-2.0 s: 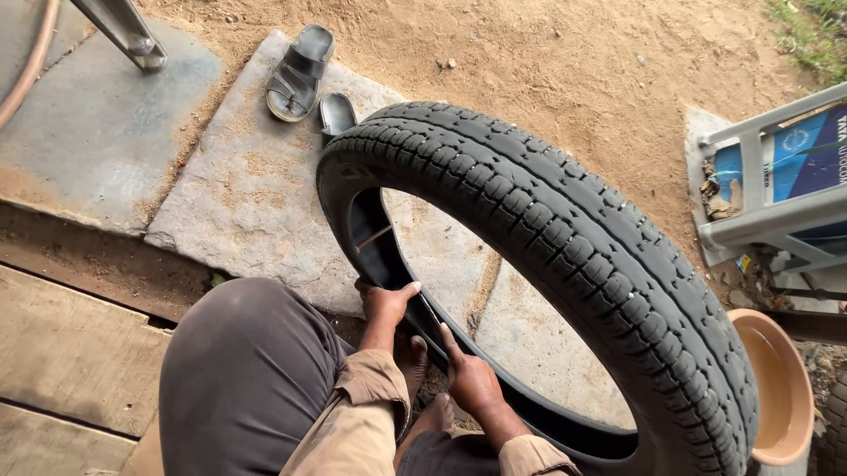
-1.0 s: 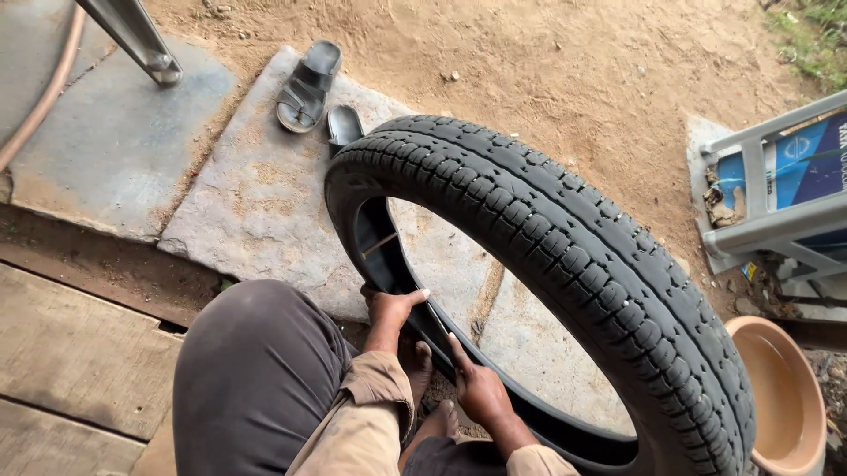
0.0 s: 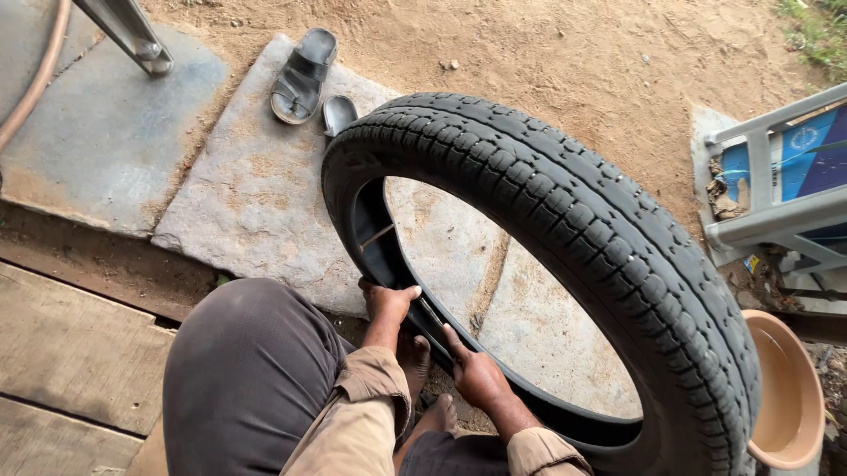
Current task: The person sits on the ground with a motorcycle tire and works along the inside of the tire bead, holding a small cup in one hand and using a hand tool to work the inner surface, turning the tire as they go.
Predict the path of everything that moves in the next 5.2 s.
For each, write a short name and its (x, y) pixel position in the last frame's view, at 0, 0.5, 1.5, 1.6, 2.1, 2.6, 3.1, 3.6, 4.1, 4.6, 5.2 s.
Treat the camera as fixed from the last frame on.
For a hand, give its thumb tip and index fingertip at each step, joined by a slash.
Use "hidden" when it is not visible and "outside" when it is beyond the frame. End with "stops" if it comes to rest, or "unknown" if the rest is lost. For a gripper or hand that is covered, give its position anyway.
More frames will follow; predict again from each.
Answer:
black motorcycle tire: (569, 218) (565, 228) (573, 211) (569, 223) (570, 222) (532, 256) (538, 259) (566, 242) (571, 225) (572, 227) (570, 220)

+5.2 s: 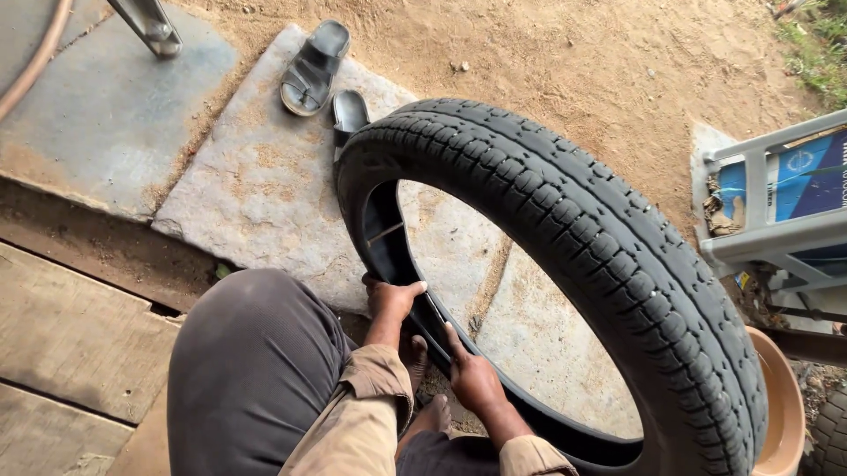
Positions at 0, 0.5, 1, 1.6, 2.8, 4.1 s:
black motorcycle tire: (576, 227) (577, 215) (606, 193) (582, 220) (578, 203) (628, 269)
pointed metal file: (441, 316) (438, 316) (446, 321) (445, 320) (442, 316) (466, 317)
left hand: (423, 284)/(365, 277) (421, 287)/(365, 276) (419, 286)/(366, 271) (411, 283)/(368, 272) (421, 287)/(365, 276) (452, 116)/(438, 91)
right hand: (455, 363)/(450, 320) (456, 362)/(450, 319) (462, 369)/(454, 326) (457, 365)/(456, 324) (458, 363)/(452, 320) (470, 345)/(472, 335)

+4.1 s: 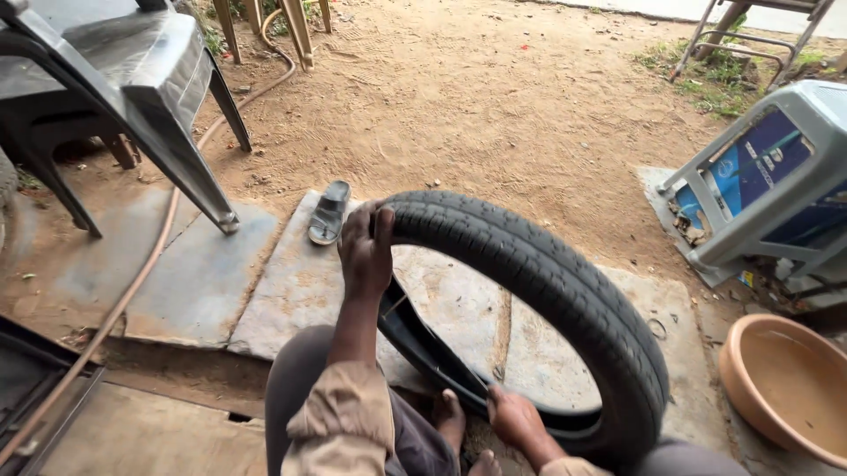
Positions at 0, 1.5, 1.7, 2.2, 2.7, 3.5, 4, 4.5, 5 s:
black motorcycle tire: (536, 271) (536, 247) (527, 258) (534, 255) (530, 203) (538, 208) (531, 205) (534, 211) (539, 218)
pointed metal file: (478, 377) (465, 356) (458, 357) (471, 372) (485, 380) (481, 385) (580, 364) (480, 357) (577, 392)
left hand: (385, 210)/(380, 201) (397, 216)/(379, 209) (386, 219)/(372, 211) (402, 216)/(384, 208) (441, 218)/(397, 209) (453, 235)/(404, 218) (452, 234)/(401, 216) (446, 238)/(400, 219) (448, 241)/(403, 220)
right hand: (488, 401)/(489, 393) (488, 388)/(494, 374) (483, 389)/(490, 386) (495, 405)/(503, 397) (507, 399)/(518, 399) (497, 394)/(504, 400) (511, 371)/(513, 376) (514, 348)/(510, 353) (501, 380)/(507, 379)

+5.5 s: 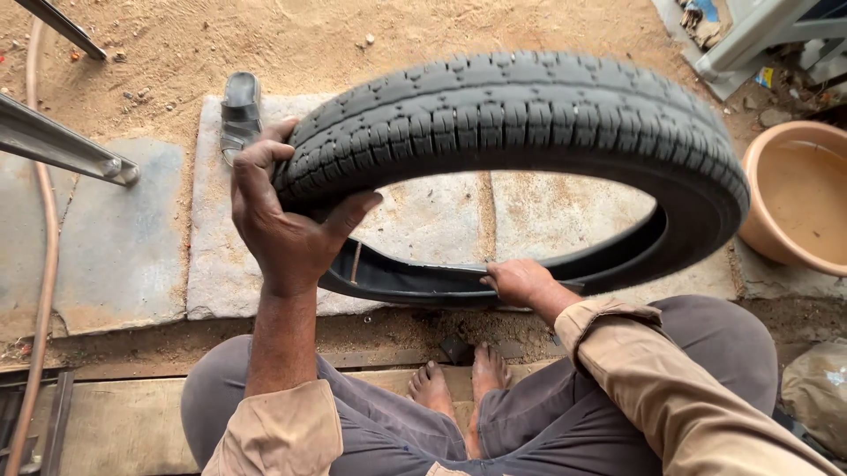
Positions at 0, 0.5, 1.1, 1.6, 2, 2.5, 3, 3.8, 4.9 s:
black motorcycle tire: (516, 132) (511, 158) (498, 180) (523, 168) (525, 168) (539, 185) (542, 157) (551, 91) (557, 120)
pointed metal file: (463, 271) (458, 286) (460, 282) (462, 274) (461, 276) (463, 274) (464, 273) (466, 282) (448, 280)
left hand: (378, 197)/(294, 158) (390, 198)/(297, 155) (379, 194)/(312, 154) (354, 234)/(312, 246) (374, 249)/(348, 263) (388, 242)/(387, 271) (392, 242)/(382, 269) (380, 234)/(368, 249) (368, 228)/(357, 242)
right hand: (482, 281)/(496, 279) (481, 304)/(496, 303) (481, 294)/(495, 294) (483, 291)/(497, 292) (482, 291)/(497, 295) (485, 292)/(499, 298) (484, 293)/(500, 300) (484, 299)/(500, 306) (462, 300)/(472, 303)

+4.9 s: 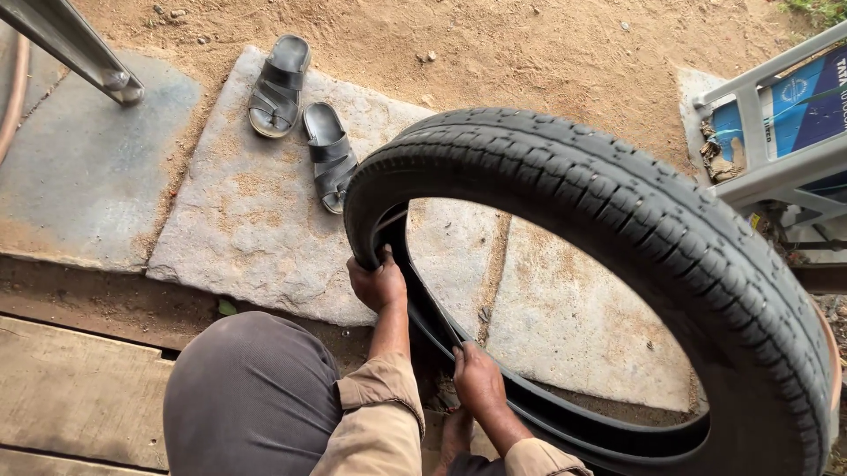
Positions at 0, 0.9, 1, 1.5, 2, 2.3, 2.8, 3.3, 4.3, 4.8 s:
black motorcycle tire: (609, 212) (552, 275) (557, 279) (600, 257) (553, 257) (540, 263) (570, 271) (592, 241) (595, 223) (602, 220)
pointed metal file: (447, 324) (443, 320) (443, 324) (447, 318) (441, 314) (440, 307) (440, 321) (439, 309) (443, 305) (446, 305)
right hand: (456, 350)/(464, 355) (451, 349)/(458, 344) (451, 350)/(458, 346) (454, 345)/(462, 350) (454, 333)/(460, 327) (451, 332)/(460, 328) (449, 343)/(458, 348) (453, 336)/(461, 343) (461, 332)/(469, 337) (462, 334)/(471, 339)

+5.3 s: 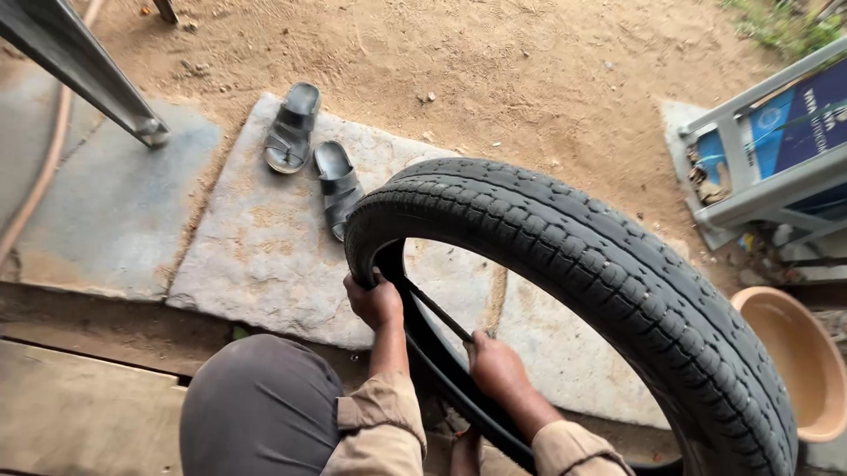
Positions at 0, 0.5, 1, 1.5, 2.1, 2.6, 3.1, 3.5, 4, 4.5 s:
black motorcycle tire: (589, 258) (547, 281) (556, 275) (564, 219) (566, 235) (565, 224) (552, 242) (537, 242) (503, 261) (508, 232)
pointed metal file: (446, 319) (441, 325) (432, 330) (431, 339) (420, 339) (419, 341) (444, 332) (456, 320) (452, 318) (451, 324)
left hand: (374, 269)/(359, 274) (347, 279)/(294, 276) (377, 271)/(333, 232) (371, 271)/(315, 237) (366, 271)/(319, 233) (365, 269)/(319, 233) (355, 260)/(304, 224) (335, 259)/(282, 227) (327, 266)/(272, 271) (348, 298)/(327, 310)
right hand: (465, 345)/(475, 346) (463, 342)/(472, 344) (458, 344)/(464, 345) (454, 354)/(466, 355) (449, 359)/(455, 359) (447, 363)/(454, 363) (473, 364)/(480, 364) (478, 359)/(482, 351) (474, 353)/(480, 338) (475, 362)/(476, 354)

